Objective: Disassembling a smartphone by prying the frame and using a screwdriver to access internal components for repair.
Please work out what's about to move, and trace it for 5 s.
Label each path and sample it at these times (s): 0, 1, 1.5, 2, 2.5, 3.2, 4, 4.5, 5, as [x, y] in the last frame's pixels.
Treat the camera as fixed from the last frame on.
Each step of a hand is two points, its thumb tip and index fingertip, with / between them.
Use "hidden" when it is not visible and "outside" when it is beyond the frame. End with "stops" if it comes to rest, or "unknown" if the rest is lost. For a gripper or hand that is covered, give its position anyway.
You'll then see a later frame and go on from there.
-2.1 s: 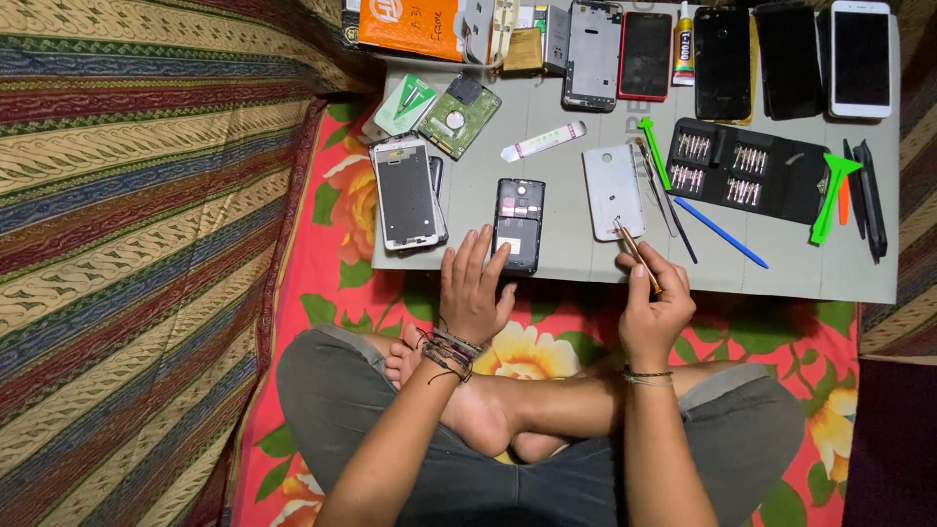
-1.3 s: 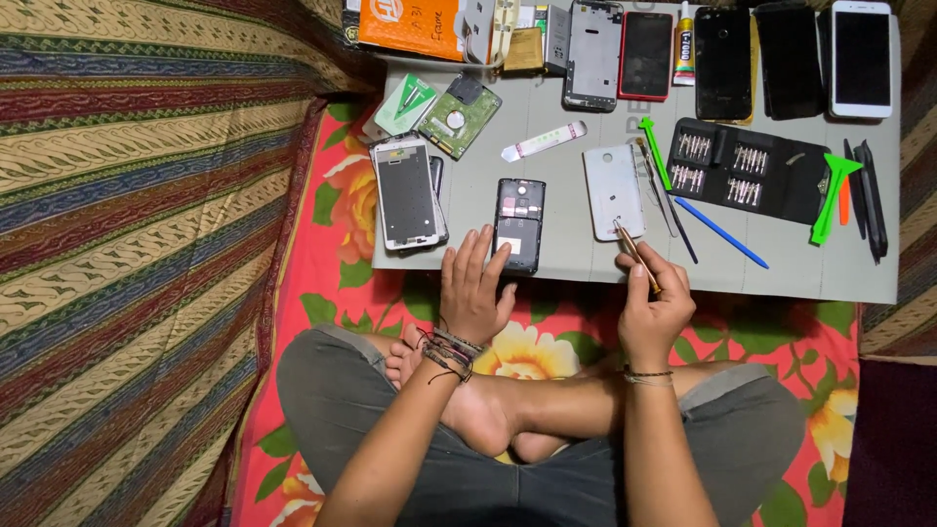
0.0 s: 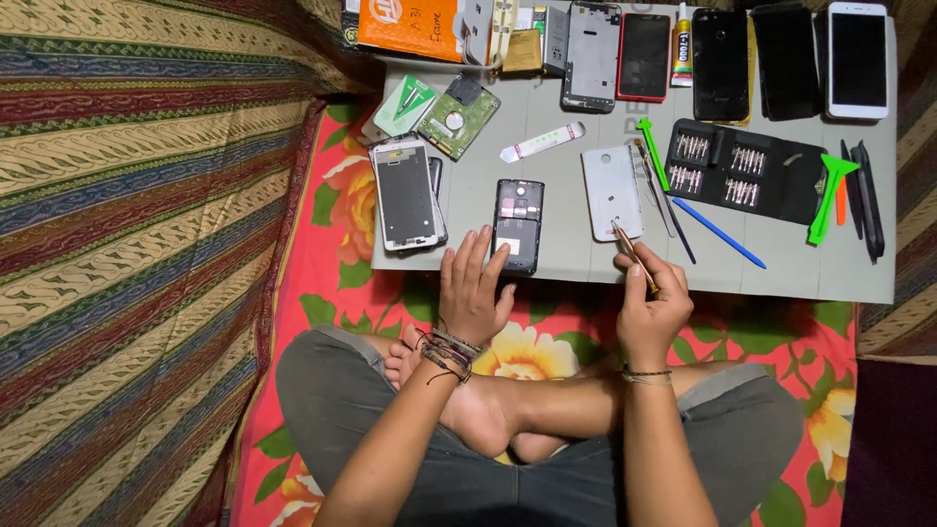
gold precision screwdriver: [635, 259] [636, 261] [635, 261] [644, 263] [601, 302] [582, 325] [573, 342] [570, 347] [585, 352]
left hand: [512, 281]/[508, 242] [512, 283]/[508, 243] [511, 283]/[507, 243] [521, 290]/[507, 242] [523, 299]/[521, 278] [526, 305]/[539, 289] [519, 312]/[531, 305] [519, 322]/[530, 315] [523, 328]/[532, 324]
right hand: [633, 267]/[637, 244] [634, 268]/[637, 246] [634, 268]/[636, 246] [642, 271]/[643, 249] [607, 315]/[604, 288] [591, 343]/[584, 314] [582, 363]/[577, 336] [595, 368]/[581, 341] [592, 361]/[594, 355]

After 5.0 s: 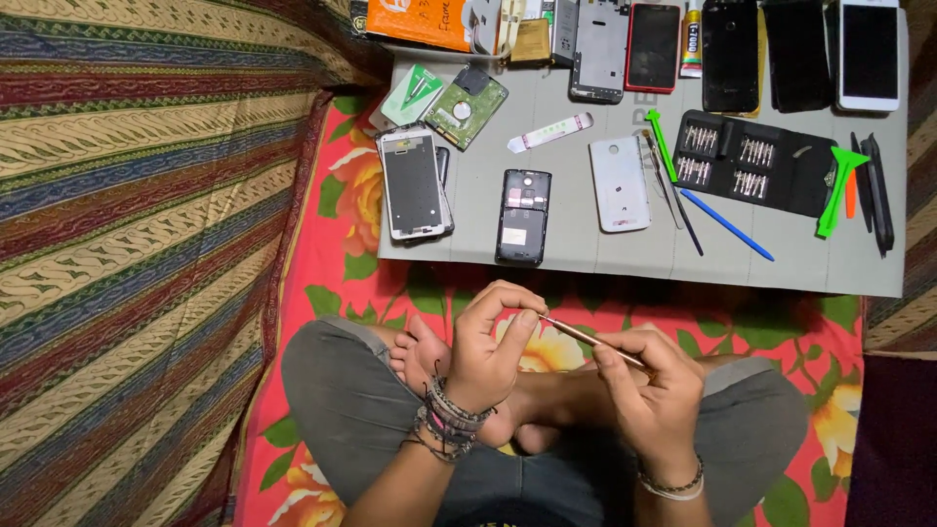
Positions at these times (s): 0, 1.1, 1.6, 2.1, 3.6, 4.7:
gold precision screwdriver: [591, 341] [595, 337] [589, 331] [589, 326] [590, 165] [584, 159]
left hand: [531, 316]/[540, 312] [533, 313]/[542, 305] [535, 311]/[546, 298] [544, 310]/[550, 295] [556, 240]/[549, 193] [559, 240]/[549, 192]
right hand: [599, 351]/[601, 344] [594, 351]/[606, 337] [589, 341]/[594, 333] [588, 338]/[596, 324] [585, 168]/[597, 150] [582, 169]/[585, 149]

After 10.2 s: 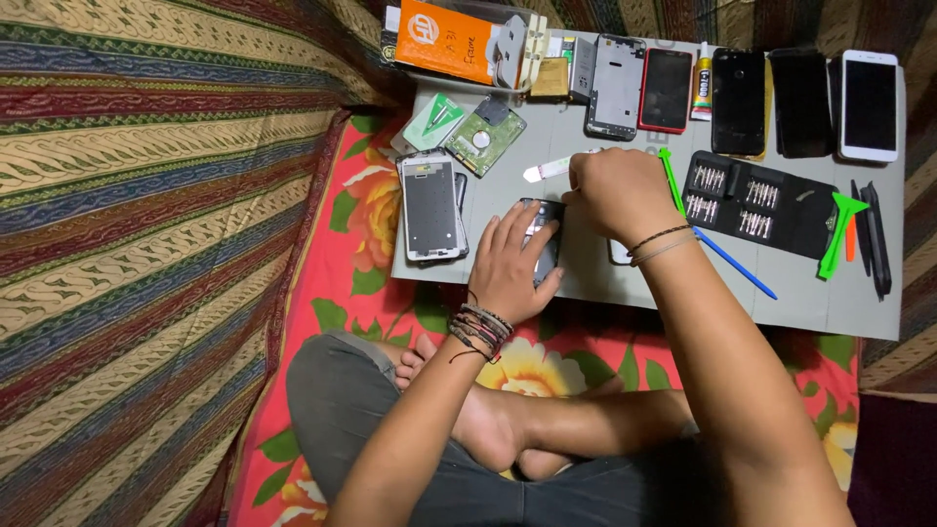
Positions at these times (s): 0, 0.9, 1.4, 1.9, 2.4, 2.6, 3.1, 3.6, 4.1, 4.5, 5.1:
gold precision screwdriver: hidden [678, 270] [657, 279] [650, 278] [659, 282] [660, 282] [651, 285] [647, 281] [649, 282] [651, 283] [638, 297]
left hand: [559, 269]/[555, 223] [572, 279]/[557, 221] [552, 284]/[527, 225] [542, 281]/[529, 245] [546, 280]/[516, 235] [545, 278]/[516, 233] [543, 283]/[522, 236] [541, 285]/[523, 240] stops
right hand: [579, 195]/[587, 190] [675, 274]/[674, 258] [654, 287]/[653, 267] [644, 288]/[646, 269] [651, 291]/[660, 266] [655, 293]/[664, 268] [648, 292]/[651, 269] [645, 289]/[647, 267] [644, 289]/[648, 267] [651, 292]/[653, 270] [650, 311]/[645, 283]

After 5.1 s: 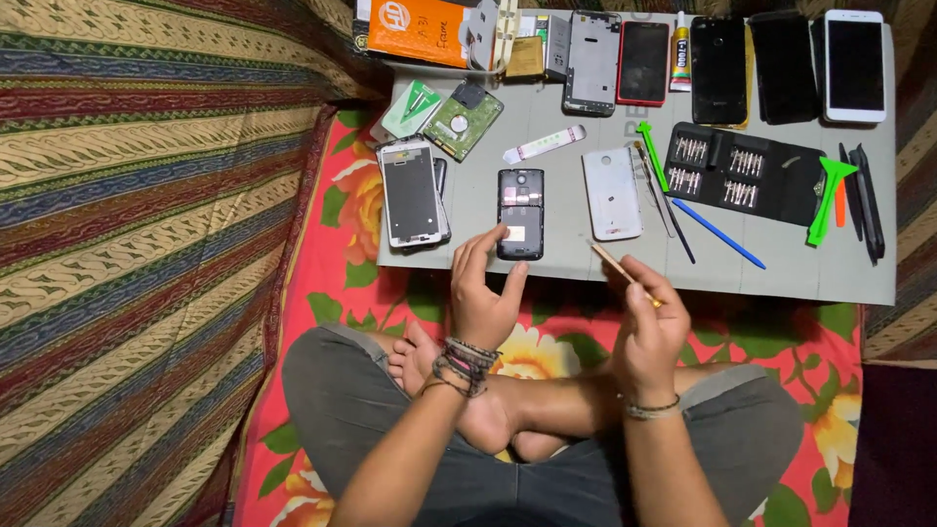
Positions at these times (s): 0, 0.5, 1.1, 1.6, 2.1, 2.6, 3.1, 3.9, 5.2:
gold precision screwdriver: [624, 274] [575, 303] [573, 305] [575, 321] [578, 338] [580, 338] [572, 330] [583, 265] [552, 241]
left hand: [523, 263]/[506, 227] [527, 278]/[526, 258] [504, 271]/[502, 265] [513, 300]/[506, 290] [522, 325]/[516, 316] [522, 331]/[517, 320] [527, 322]/[530, 307] [526, 293]/[521, 245] [524, 291]/[522, 245]
right hand: [635, 286]/[631, 259] [588, 315]/[574, 288] [582, 319]/[578, 291] [587, 338]/[581, 311] [588, 353]/[575, 332] [584, 349]/[575, 324] [572, 341]/[576, 325] [579, 271]/[581, 262] [558, 236]/[581, 234]

